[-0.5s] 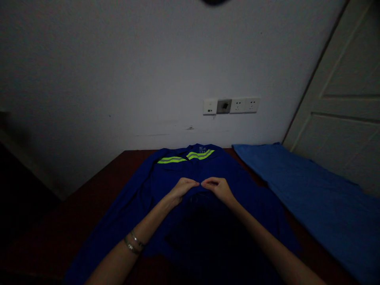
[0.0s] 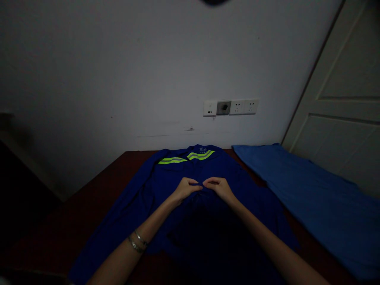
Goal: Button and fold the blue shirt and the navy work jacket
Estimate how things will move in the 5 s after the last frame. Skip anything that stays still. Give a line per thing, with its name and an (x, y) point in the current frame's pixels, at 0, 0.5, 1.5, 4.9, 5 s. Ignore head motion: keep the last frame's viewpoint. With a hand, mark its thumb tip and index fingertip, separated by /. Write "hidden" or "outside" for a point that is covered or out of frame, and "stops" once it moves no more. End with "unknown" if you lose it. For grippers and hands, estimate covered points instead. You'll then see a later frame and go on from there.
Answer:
navy work jacket with reflective stripes: (194, 205) (194, 207) (193, 211) (191, 190) (190, 190)
left hand: (202, 187)/(202, 188) (200, 189)/(201, 188) (166, 219)/(167, 205) (173, 173)/(175, 168) (173, 174)/(175, 167)
right hand: (203, 183)/(203, 185) (204, 187)/(202, 185) (233, 215)/(226, 201) (177, 152)/(174, 153) (176, 150)/(174, 150)

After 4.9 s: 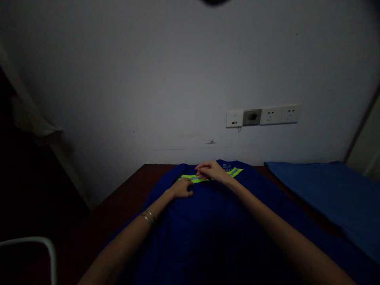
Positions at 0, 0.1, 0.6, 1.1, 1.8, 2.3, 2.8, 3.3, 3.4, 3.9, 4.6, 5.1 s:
left hand: (193, 194)/(195, 187) (193, 194)/(195, 186) (190, 184)/(192, 181) (188, 180)/(189, 184) (192, 180)/(190, 186) (191, 180)/(190, 186) (192, 180)/(191, 186) (190, 180)/(189, 186) (189, 180)/(190, 185) (191, 185)/(193, 183) stops
right hand: (198, 171)/(195, 171) (197, 168)/(195, 168) (199, 173)/(197, 173) (196, 190)/(193, 189) (195, 188)/(196, 190) (195, 186)/(196, 187) (196, 185)/(197, 186) (196, 184)/(196, 185) (196, 184)/(196, 185) (196, 184)/(195, 186) (198, 184)/(197, 181) (197, 178)/(200, 178)

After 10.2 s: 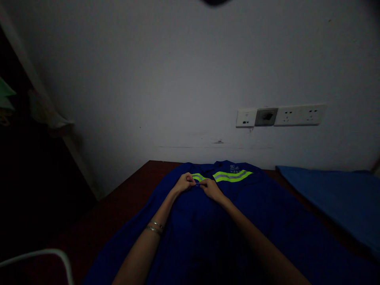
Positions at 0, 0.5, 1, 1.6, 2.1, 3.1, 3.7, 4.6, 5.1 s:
navy work jacket with reflective stripes: (220, 226) (219, 226) (220, 228) (222, 241) (224, 228) (221, 223) (223, 223) stops
left hand: (195, 184)/(192, 180) (195, 187)/(195, 184) (194, 183)/(197, 182) (243, 237)/(241, 211) (248, 191)/(249, 187) (240, 182)/(243, 185) (241, 181)/(244, 183) (240, 179)/(244, 181) (243, 180)/(245, 179)
right hand: (201, 187)/(197, 186) (200, 185)/(197, 184) (219, 173)/(215, 170) (259, 212)/(250, 203) (260, 212)/(250, 203) (254, 189)/(250, 188) (247, 188)/(246, 187) (249, 188)/(247, 187) (248, 183)/(246, 183)

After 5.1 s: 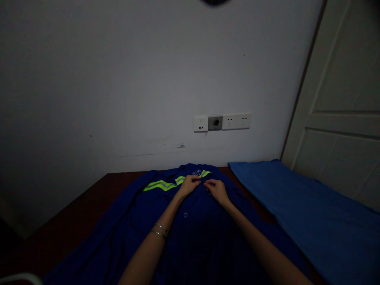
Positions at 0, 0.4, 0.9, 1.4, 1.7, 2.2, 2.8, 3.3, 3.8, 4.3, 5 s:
left hand: (201, 181)/(203, 181) (200, 176)/(201, 176) (200, 174)/(201, 174) (200, 174)/(201, 173) (200, 174)/(201, 173) (199, 174)/(201, 173) (201, 173)/(200, 173) (201, 173)/(201, 174) (189, 169)/(189, 170) (191, 168)/(193, 168) (197, 172)/(199, 173)

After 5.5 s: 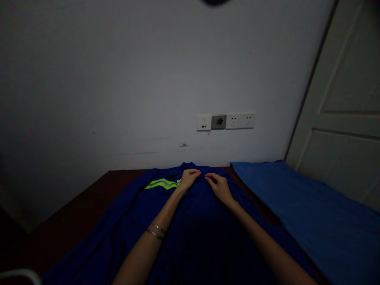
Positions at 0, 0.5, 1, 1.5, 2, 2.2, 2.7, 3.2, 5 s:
left hand: (201, 173)/(202, 173) (202, 174)/(204, 175) (203, 175)/(204, 176) (201, 176)/(204, 177) (202, 179)/(204, 179) (202, 179)/(204, 179) (204, 181)/(205, 182) (204, 181)/(206, 183) (202, 178)/(204, 180)
right hand: (206, 178)/(204, 177) (207, 178)/(205, 178) (207, 179)/(205, 177) (208, 179)/(205, 179) (207, 180)/(205, 181) (207, 181)/(205, 181) (207, 178)/(206, 178) (207, 182)/(207, 186) (206, 181)/(206, 185)

